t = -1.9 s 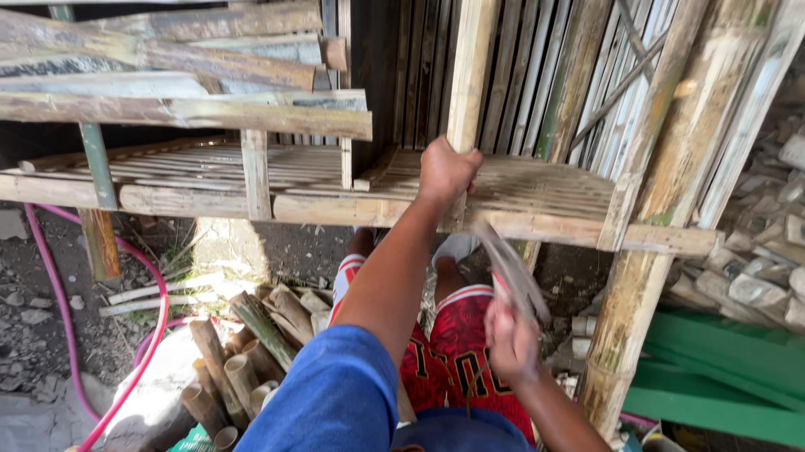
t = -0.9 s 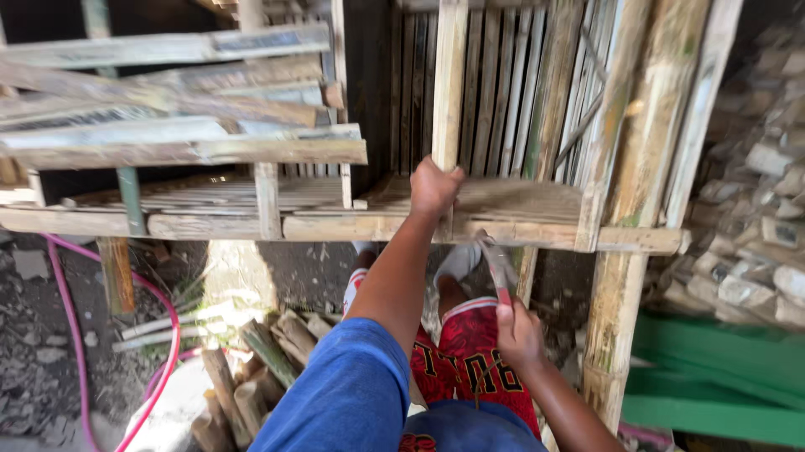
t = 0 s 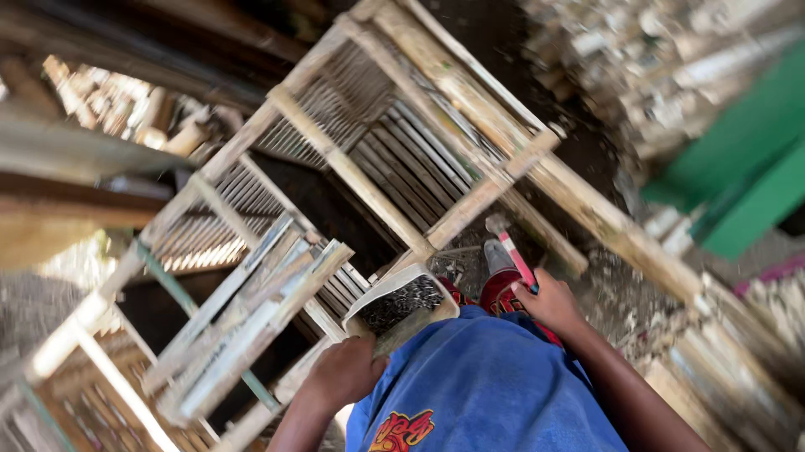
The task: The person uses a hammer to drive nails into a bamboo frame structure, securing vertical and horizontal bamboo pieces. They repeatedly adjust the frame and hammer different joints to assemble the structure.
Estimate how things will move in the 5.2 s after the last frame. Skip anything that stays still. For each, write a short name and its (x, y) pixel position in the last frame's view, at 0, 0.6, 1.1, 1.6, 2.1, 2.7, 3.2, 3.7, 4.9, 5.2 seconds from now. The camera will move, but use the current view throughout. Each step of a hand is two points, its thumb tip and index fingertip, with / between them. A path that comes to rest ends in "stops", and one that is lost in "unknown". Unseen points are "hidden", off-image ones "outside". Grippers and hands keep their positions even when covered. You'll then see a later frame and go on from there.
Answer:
claw hammer with red handle: (516, 257) (631, 294) (672, 313) (714, 321) (681, 278) (493, 231) (436, 252) (467, 218) (594, 88) (589, 62)
short bamboo offcut: hidden (647, 313) (712, 365) hidden hidden hidden hidden hidden hidden hidden
gray-brown bamboo slat: (237, 314) (237, 314) (237, 314) (237, 314) (237, 314) (237, 314) (249, 319) (263, 213) (514, 81) outside
left hand: (378, 362)/(366, 356) (641, 323)/(639, 321) (671, 334)/(673, 331) (705, 338)/(712, 340) (707, 283)/(698, 273) (419, 240)/(422, 232) (314, 271)/(324, 276) (352, 244)/(350, 238) (456, 88)/(465, 73) (572, 75)/(559, 83)
right hand: (515, 286)/(528, 285) (606, 359)/(643, 344) (702, 378)/(685, 364) outside (662, 306)/(664, 282) (509, 266)/(507, 254) (466, 276)/(469, 267) (477, 252)/(487, 246) (605, 113)/(611, 102) (580, 86)/(581, 84)

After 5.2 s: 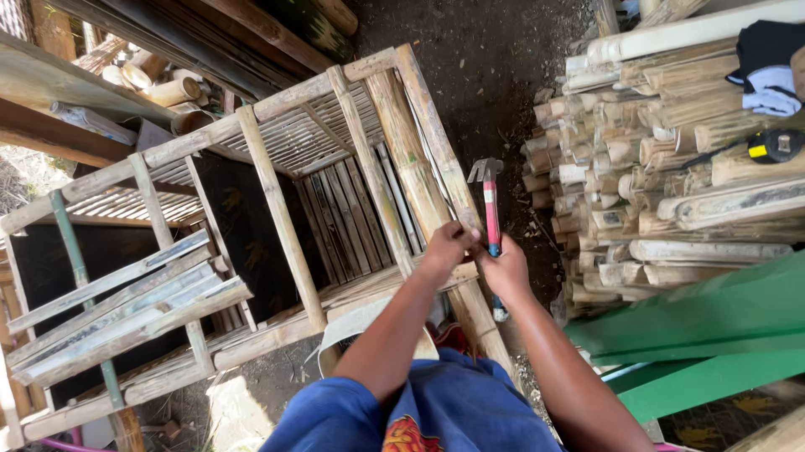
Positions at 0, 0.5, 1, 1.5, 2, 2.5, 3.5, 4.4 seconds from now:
claw hammer with red handle: (492, 226) (524, 259) (529, 268) (497, 258) (460, 176) (437, 114) (435, 101) (430, 87)
gray-brown bamboo slat: (440, 144) (418, 149) (422, 157) (422, 157) (422, 157) (427, 163) (433, 180) (425, 161)
left hand: (476, 229)/(470, 226) (434, 195)/(430, 193) (441, 242)/(446, 243) (405, 311)/(411, 296) (393, 278)/(394, 264) (375, 69)/(372, 62) (387, 62)/(384, 59) (392, 62)/(385, 57)
right hand: (474, 245)/(480, 241) (515, 285)/(516, 276) (518, 293)/(524, 287) (494, 293)/(502, 300) (468, 210)/(460, 221) (441, 139)/(442, 158) (438, 122)/(437, 142) (436, 110)/(438, 133)

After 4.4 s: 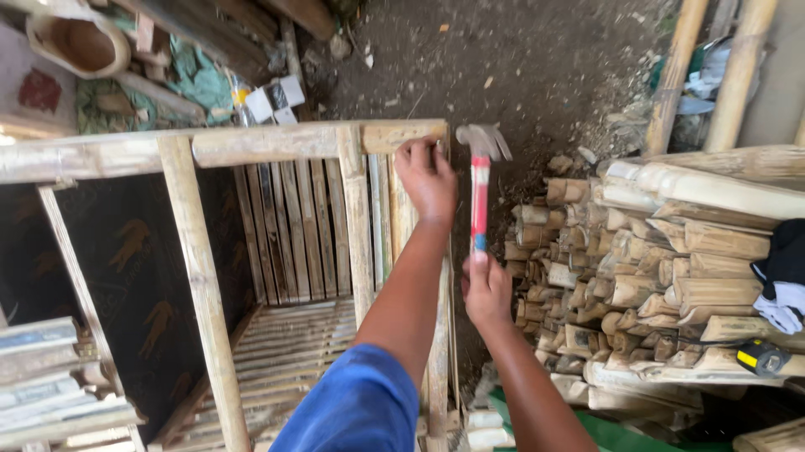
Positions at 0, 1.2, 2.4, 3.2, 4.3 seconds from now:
claw hammer with red handle: (479, 207) (462, 204) outside outside outside
gray-brown bamboo slat: (439, 301) (440, 299) (461, 379) (457, 374) (458, 365)
left hand: (440, 150)/(433, 140) (452, 188)/(427, 157) outside (442, 427)/(449, 431) (434, 409)/(464, 406)
right hand: (480, 254)/(468, 273) (468, 248)/(471, 263) outside outside outside

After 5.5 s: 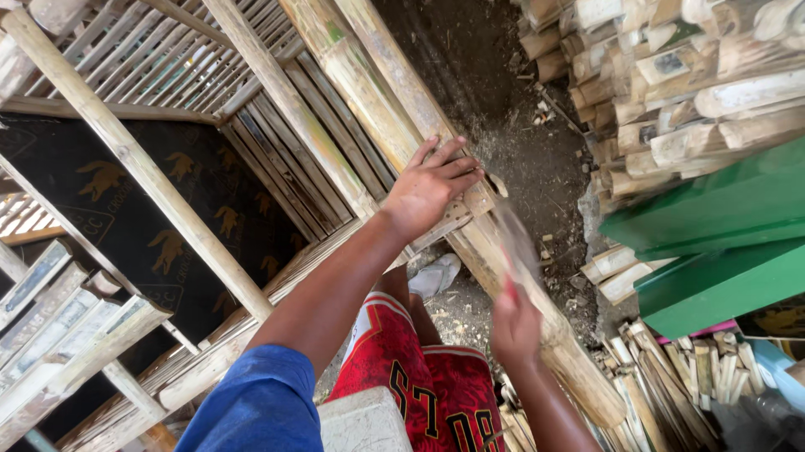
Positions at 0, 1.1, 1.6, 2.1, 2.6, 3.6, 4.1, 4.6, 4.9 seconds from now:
claw hammer with red handle: (513, 279) (420, 285) (233, 342) (261, 324) (440, 260) (415, 181) (430, 187) (437, 171) (447, 173)
gray-brown bamboo slat: (402, 75) (372, 51) stops
tan bamboo slat with pale node: (82, 370) (82, 370) (83, 381) (92, 378) (146, 250) (353, 94) (339, 104) (340, 110) (344, 116)
left hand: (453, 199)/(482, 177) (277, 302)/(273, 281) (131, 345)/(153, 340) (123, 370)/(80, 354) (273, 286)/(275, 260) (368, 144)/(373, 142) (375, 159)/(373, 160) stops
right hand: (504, 303)/(499, 304) (418, 311)/(412, 320) (237, 364)/(253, 369) (268, 345)/(279, 354) (438, 284)/(426, 292) (408, 218)/(429, 192) (412, 226)/(434, 212) (422, 212)/(438, 206) (425, 208)/(441, 204)

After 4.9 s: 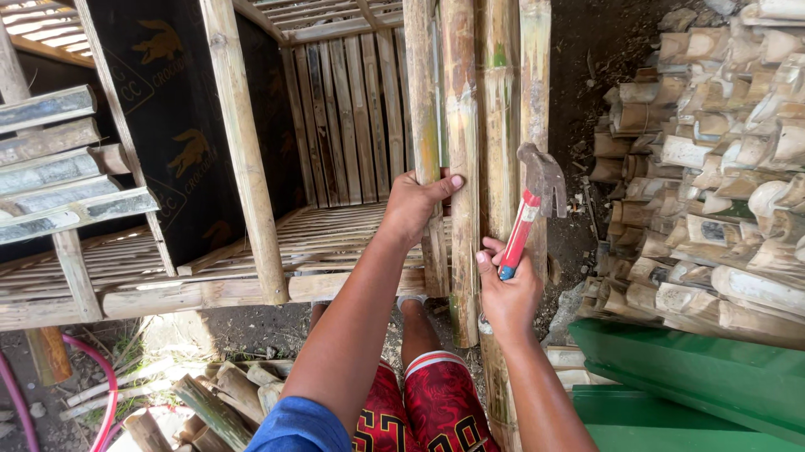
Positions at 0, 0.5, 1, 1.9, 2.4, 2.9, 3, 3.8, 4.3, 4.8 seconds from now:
claw hammer with red handle: (519, 234) (515, 231) (500, 207) (85, 39) (42, 81) (61, 216) (67, 244) (83, 186) (134, 245) (18, 124)
tan bamboo slat with pale node: (462, 132) (461, 128) (446, 117) outside outside outside stops
narrow pale bamboo slat with dark patches: (69, 216) (69, 216) (69, 216) (69, 216) (64, 237) (9, 267) (2, 264) (55, 273) (24, 258) (44, 259)
bamboo slat with white inner face: (57, 198) (57, 198) (57, 198) (57, 198) (57, 198) outside outside (12, 244) stops
greenish mottled bamboo slat: (50, 171) (50, 171) (50, 171) (50, 171) (50, 171) (7, 218) (19, 230) (23, 217) stops
left hand: (460, 177)/(454, 175) (459, 179)/(455, 177) (459, 183)/(455, 182) (50, 219)/(51, 217) outside/(22, 249) outside outside outside/(10, 283) outside outside/(8, 267)
right hand: (479, 253)/(497, 258) (478, 254)/(492, 259) (461, 238)/(482, 242) (115, 92)/(130, 69) (69, 119)/(72, 104) (81, 220)/(61, 213) (86, 240)/(63, 232) (103, 214)/(92, 203) (140, 270)/(148, 255) (48, 153)/(39, 135)

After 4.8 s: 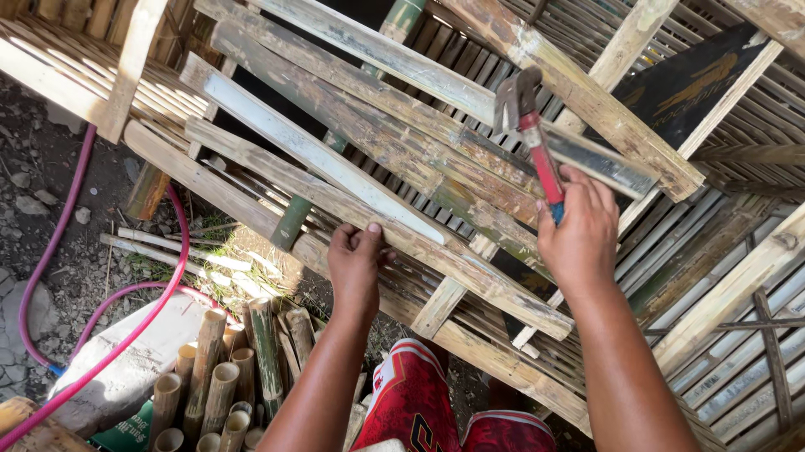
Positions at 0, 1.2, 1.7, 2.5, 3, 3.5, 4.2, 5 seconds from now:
claw hammer with red handle: (541, 163) (576, 182) outside outside outside outside outside outside
weathered bamboo slat with dark streak: (402, 107) (402, 107) (762, 93) outside outside outside outside outside
left hand: (372, 225)/(362, 227) (467, 203)/(472, 181) (540, 187)/(525, 154) outside outside outside outside outside
right hand: (541, 205)/(560, 194) (561, 219)/(579, 216) (768, 275)/outside outside outside outside outside outside

